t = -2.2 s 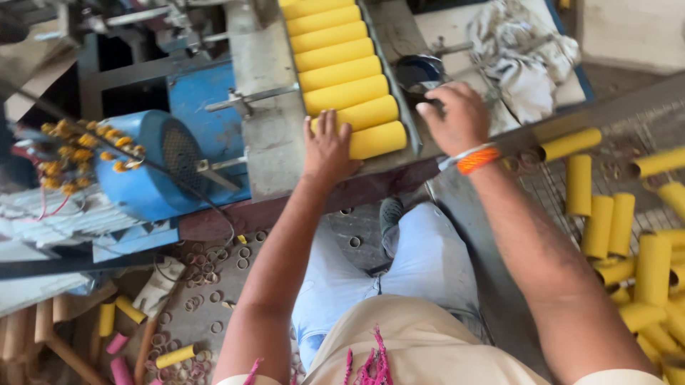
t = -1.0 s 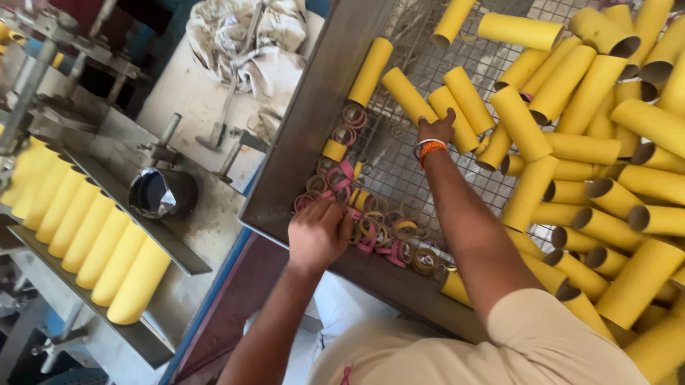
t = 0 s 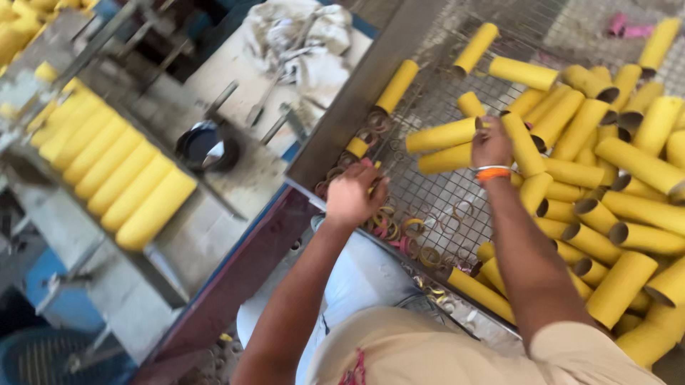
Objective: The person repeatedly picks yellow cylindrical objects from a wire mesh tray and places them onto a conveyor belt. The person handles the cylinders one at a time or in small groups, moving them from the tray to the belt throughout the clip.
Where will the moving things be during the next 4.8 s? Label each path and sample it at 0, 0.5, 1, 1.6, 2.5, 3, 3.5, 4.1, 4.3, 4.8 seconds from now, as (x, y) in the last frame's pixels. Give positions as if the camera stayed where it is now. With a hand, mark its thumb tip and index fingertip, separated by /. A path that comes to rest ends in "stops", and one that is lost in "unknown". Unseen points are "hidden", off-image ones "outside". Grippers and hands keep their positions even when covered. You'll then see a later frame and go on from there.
yellow cardboard tube: (446, 159) (273, 182) (219, 236) (148, 215) stops
yellow cardboard tube: (442, 136) (225, 168) (193, 225) (138, 207) (138, 207) (138, 207) (138, 207) (138, 207) (138, 207) hidden
yellow cardboard tube: (471, 106) (471, 106) (471, 106) (471, 106) (478, 126) (426, 134) (404, 177) (213, 241) (196, 250) (196, 224)
yellow cardboard tube: hidden hidden hidden hidden (508, 136) (458, 126) (420, 153) (135, 234) (135, 254) (156, 225)
left hand: (387, 180)/(379, 177) (262, 236)/(201, 195) (214, 275)/(169, 254) (407, 214)/(401, 194) (414, 211)/(406, 192) (407, 206)/(397, 193) (382, 208)/(372, 185) (227, 258)/(151, 208) (212, 272)/(128, 226) (174, 264)/(147, 236)
right hand: (480, 129)/(484, 118) (276, 142)/(263, 122) (230, 193)/(223, 183) (442, 216)/(445, 202) (473, 157)/(490, 150) (424, 161)/(434, 151) (411, 207)/(421, 180) (241, 240)/(194, 207) (220, 249)/(188, 229) (250, 199)/(225, 175)

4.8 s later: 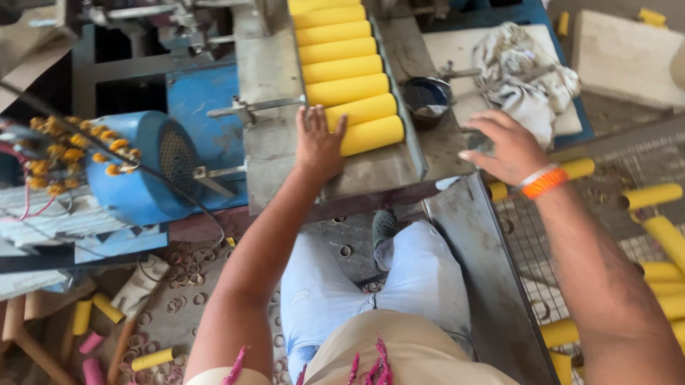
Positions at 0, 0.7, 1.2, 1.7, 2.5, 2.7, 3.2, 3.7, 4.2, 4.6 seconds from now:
yellow cardboard tube: (368, 136) (349, 103) (349, 103) (349, 103) (349, 103) (349, 103) (349, 103) (349, 103) hidden hidden
yellow cardboard tube: (359, 112) (416, 113) (416, 113) (416, 113) hidden hidden hidden hidden hidden hidden
yellow cardboard tube: hidden (603, 337) (551, 299) (583, 284) (396, 141) (371, 138) (338, 140) (336, 101) stops
yellow cardboard tube: (608, 309) (608, 309) (608, 309) (626, 306) (389, 111) (363, 110) (343, 115) (333, 80) stops
yellow cardboard tube: (670, 368) (670, 368) (670, 368) (670, 368) hidden hidden hidden (667, 365) outside (653, 369)
left hand: (338, 149)/(341, 113) (573, 293)/(588, 273) (555, 306)/(562, 279) (537, 292)/(546, 269) (389, 168)/(386, 124) (354, 167)/(343, 126) (436, 165)/(440, 130) (520, 300)/(543, 284) (525, 307)/(538, 288) (521, 296)/(533, 280)
right hand: (465, 157)/(466, 125) (550, 328)/(566, 316) (587, 317)/(604, 315) (604, 314)/(613, 313) (427, 116)/(434, 92) (388, 112)/(391, 97) (540, 258)/(543, 249) (654, 370)/outside outside outside

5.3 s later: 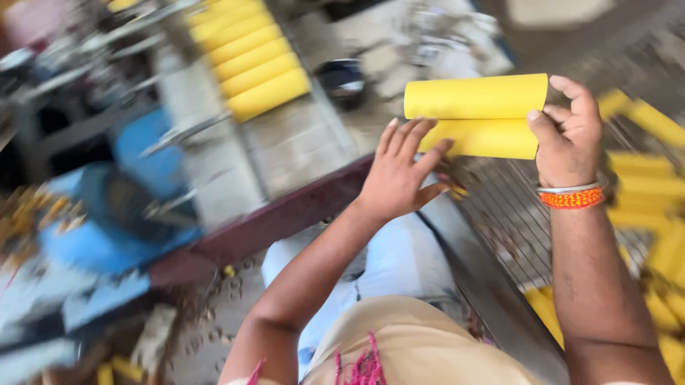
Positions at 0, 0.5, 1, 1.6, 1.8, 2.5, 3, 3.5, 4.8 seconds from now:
yellow cardboard tube: (478, 138) (299, 141) (263, 129) (263, 129) (263, 129) (263, 129) (263, 129) (263, 129) hidden
yellow cardboard tube: (475, 96) (285, 121) (255, 109) (255, 109) (255, 109) (255, 109) (255, 109) (255, 109) hidden
yellow cardboard tube: outside outside outside outside outside (625, 280) (344, 154) (276, 159) (344, 158)
yellow cardboard tube: hidden hidden hidden outside outside (631, 237) (325, 128) (256, 140) (347, 139)
left hand: (444, 188)/(447, 141) (288, 165)/(264, 134) (410, 159)/(403, 126) (488, 233)/(494, 213) (478, 235)/(485, 215) (490, 230)/(507, 201) (352, 176)/(332, 130) (273, 184)/(245, 149) (493, 260)/(504, 240)
right hand: (528, 119)/(544, 88) (312, 109)/(310, 100) (542, 253)/(552, 239) outside outside (678, 259)/outside (371, 117)/(371, 94) (360, 141)/(357, 125) (535, 326)/(535, 316)

